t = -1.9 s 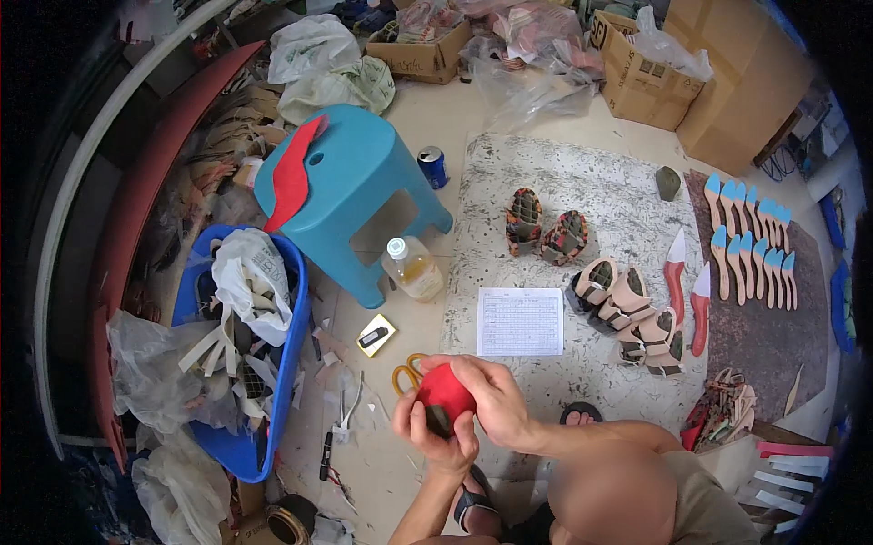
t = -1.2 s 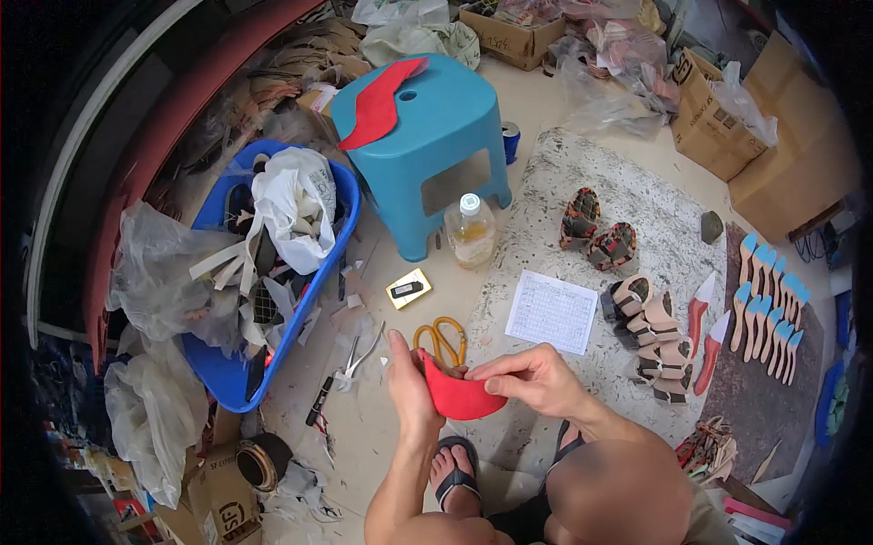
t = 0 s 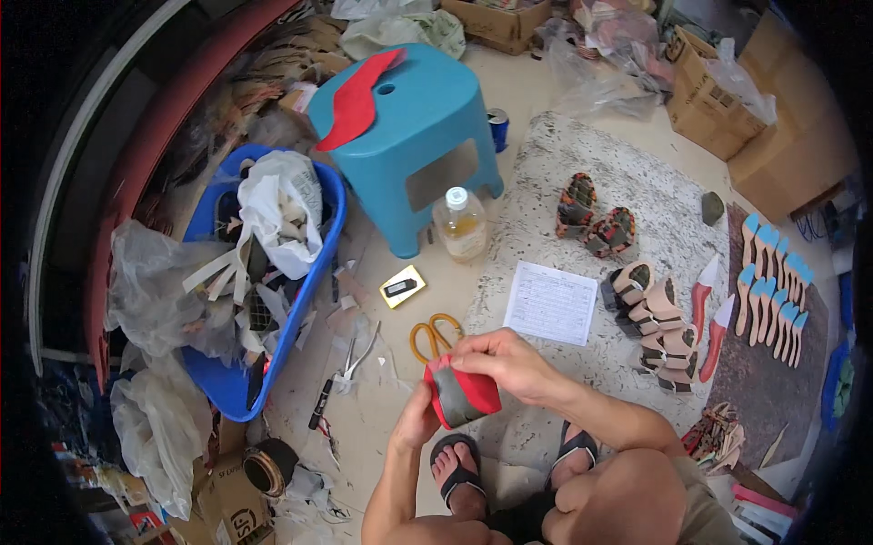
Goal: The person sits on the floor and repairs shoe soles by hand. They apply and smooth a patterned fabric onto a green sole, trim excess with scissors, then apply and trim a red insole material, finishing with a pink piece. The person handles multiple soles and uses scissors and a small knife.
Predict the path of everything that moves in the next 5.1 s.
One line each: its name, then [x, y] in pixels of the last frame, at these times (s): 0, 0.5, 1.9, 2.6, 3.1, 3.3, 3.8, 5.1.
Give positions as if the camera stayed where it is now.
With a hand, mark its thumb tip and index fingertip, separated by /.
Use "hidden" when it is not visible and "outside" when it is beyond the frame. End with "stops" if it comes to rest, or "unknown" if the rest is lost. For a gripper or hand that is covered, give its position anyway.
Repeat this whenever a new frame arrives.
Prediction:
green sole wrapped in red fabric: [461, 391] [433, 470] [441, 394] [432, 404] [437, 395] [441, 395] [420, 380] [565, 270]
yellow-handled scissors: [438, 341] [438, 341] [466, 373] [449, 391] [432, 405] [446, 405] [517, 376] [526, 386]
left hand: [415, 373]/[450, 356] [380, 422]/[427, 404] [405, 368]/[433, 361] [393, 383]/[417, 372] [392, 379]/[424, 370] [401, 377]/[429, 367] [384, 363]/[412, 353] [391, 295]/[394, 289]
right hand: [456, 363]/[450, 369] [463, 379]/[477, 357] [495, 402]/[508, 393] [484, 413]/[490, 399] [466, 425]/[476, 416] [472, 424]/[480, 412] [529, 400]/[533, 392] [700, 425]/[701, 425]

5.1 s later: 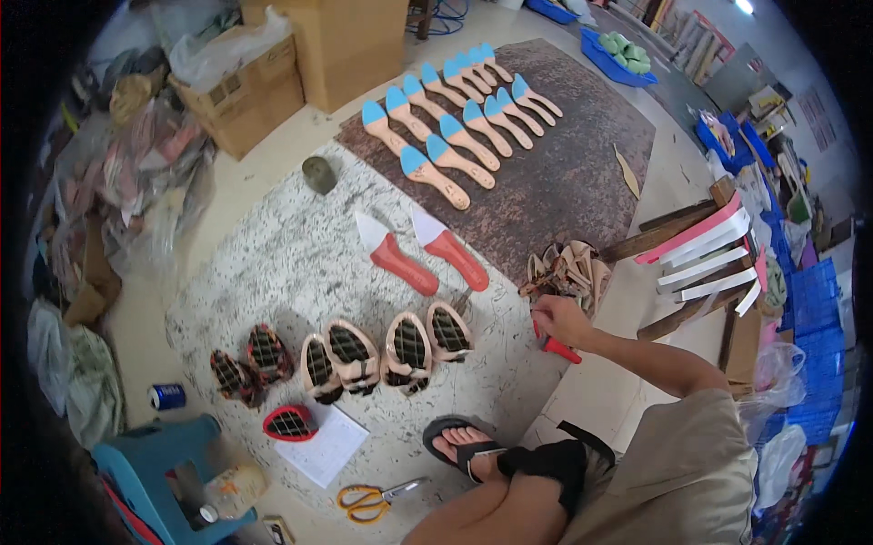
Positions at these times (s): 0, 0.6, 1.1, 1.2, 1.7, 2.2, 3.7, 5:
curved red fabric strip with pink backing: [130, 520] [130, 520] [125, 504] [122, 495] [248, 509] outside outside outside
left hand: outside outside [148, 522]/[135, 519] [147, 520]/[143, 520] outside/[234, 537] outside/[303, 543] outside/[268, 543] outside
right hand: [534, 314]/[537, 308] [510, 394]/[512, 390] [478, 393]/[471, 385] [470, 404]/[462, 398] [309, 544]/[290, 531] outside/[297, 542] outside outside

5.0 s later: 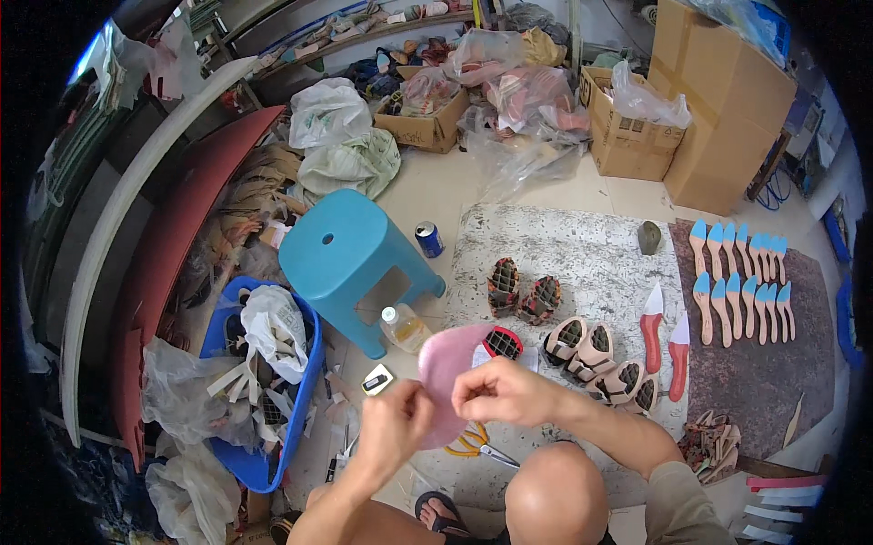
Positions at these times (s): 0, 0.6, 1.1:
right hand: [463, 410]/[464, 413] [444, 393]/[444, 388] [455, 394]/[451, 398]

